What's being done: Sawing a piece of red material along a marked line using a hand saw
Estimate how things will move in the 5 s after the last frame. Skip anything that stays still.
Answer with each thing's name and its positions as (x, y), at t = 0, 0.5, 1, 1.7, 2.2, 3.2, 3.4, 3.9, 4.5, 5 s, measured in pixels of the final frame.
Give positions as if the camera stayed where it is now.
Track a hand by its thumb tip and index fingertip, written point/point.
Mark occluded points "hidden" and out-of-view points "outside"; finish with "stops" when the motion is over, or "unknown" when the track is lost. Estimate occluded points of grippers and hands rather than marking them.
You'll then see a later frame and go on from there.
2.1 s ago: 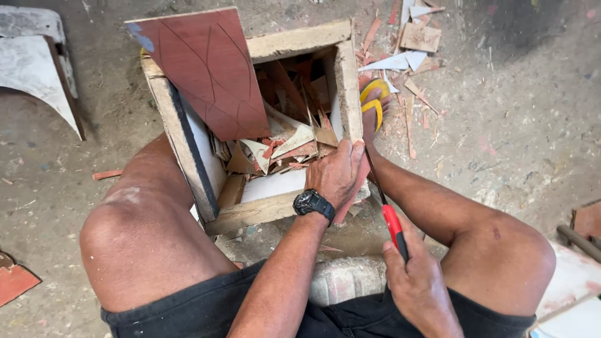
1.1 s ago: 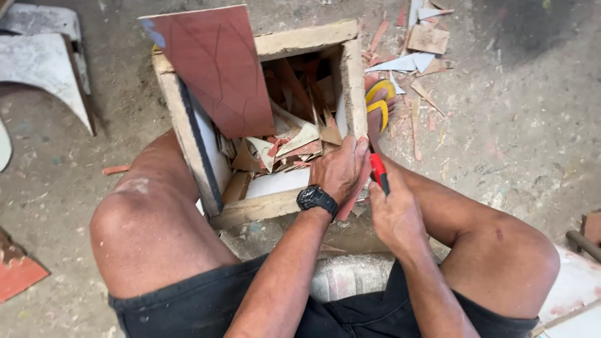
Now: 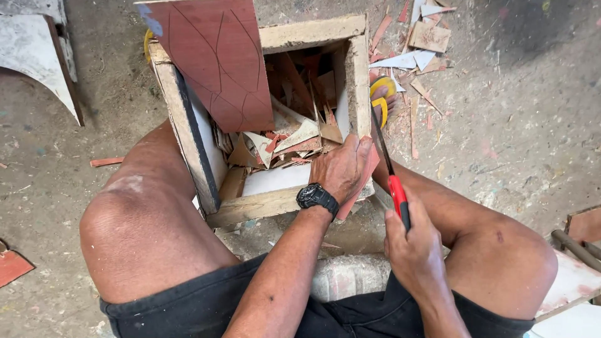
hand saw with red and black handle: (393, 179) (390, 206) (379, 172) (379, 154) (379, 158) (393, 205) (386, 199) (379, 162) (380, 146) (421, 187)
right hand: (392, 211)/(396, 181) (387, 242)/(390, 206) (373, 198)/(379, 169) (375, 173)/(374, 149) (376, 184)/(381, 159) (390, 242)/(398, 207) (384, 228)/(384, 196) (373, 187)/(371, 161) (379, 170)/(380, 146) (419, 226)/(423, 187)

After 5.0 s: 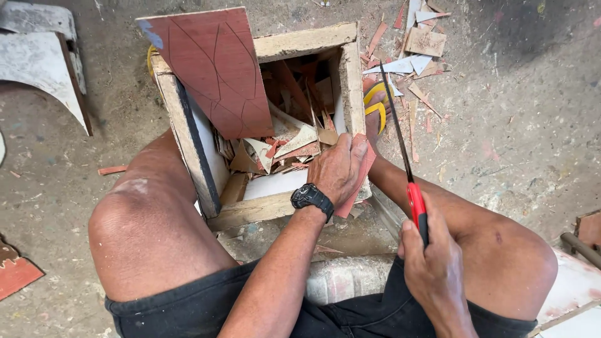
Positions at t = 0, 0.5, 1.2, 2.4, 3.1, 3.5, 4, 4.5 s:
hand saw with red and black handle: (412, 186) (396, 222) (390, 221) (383, 209) (383, 208) (374, 185) stops
small red board piece: (361, 173) (361, 168) (362, 163) stops
left hand: (362, 144)/(348, 153) (360, 154)/(349, 153) stops
right hand: (411, 223)/(415, 186) (396, 263)/(408, 223) (390, 256)/(398, 219) (384, 240)/(390, 204) (385, 242)/(385, 200) (376, 215)/(381, 177) stops

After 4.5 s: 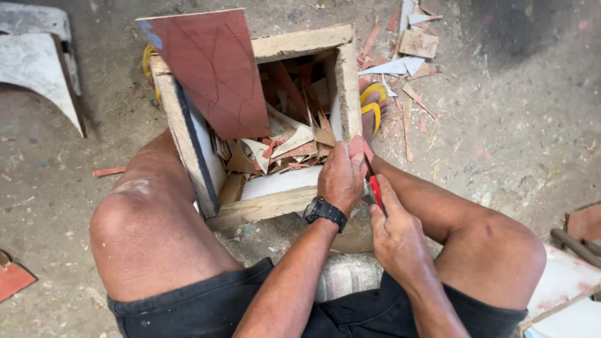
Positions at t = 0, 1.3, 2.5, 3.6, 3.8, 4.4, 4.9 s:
hand saw with red and black handle: (373, 180) (371, 178) (371, 173) (375, 187) (377, 192) (372, 179) (374, 176)
right hand: (376, 209)/(380, 177) (371, 202)/(374, 171) (373, 199)/(380, 167) (378, 214)/(379, 179) (377, 223)/(385, 187) (374, 208)/(379, 174) (375, 206)/(381, 172)

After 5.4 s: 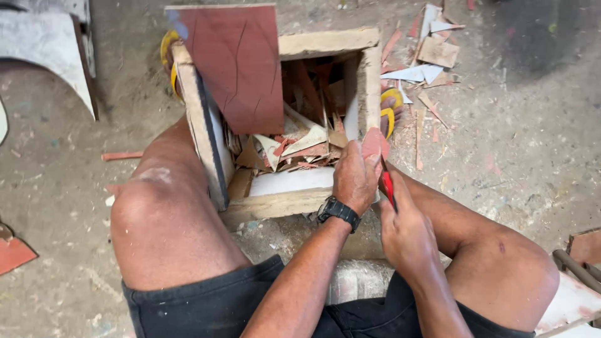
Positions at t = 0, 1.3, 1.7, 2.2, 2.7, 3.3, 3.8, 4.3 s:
hand saw with red and black handle: (386, 176) (400, 223) (385, 180) (384, 170) (395, 206) (385, 178) (401, 223) (385, 177)
left hand: (373, 157)/(364, 152) (373, 158)/(364, 157) (369, 157)/(362, 154) (372, 157)/(364, 154) (370, 153)/(361, 152) (371, 154)/(362, 154) (369, 146)/(360, 145) (378, 151)/(359, 138)
right hand: (382, 203)/(390, 170) (401, 259)/(405, 222) (384, 205)/(394, 176) (384, 195)/(389, 166) (394, 235)/(401, 201) (382, 206)/(395, 174) (401, 257)/(409, 221) (383, 203)/(388, 171)

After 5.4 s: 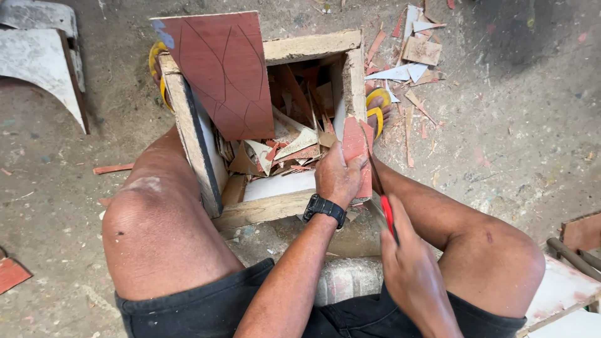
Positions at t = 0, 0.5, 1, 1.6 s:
hand saw with red and black handle: (384, 199) (373, 171) (381, 191) (381, 177)
right hand: (385, 231)/(387, 191) (375, 197)/(377, 165) (383, 219)/(387, 187) (381, 205)/(388, 171)

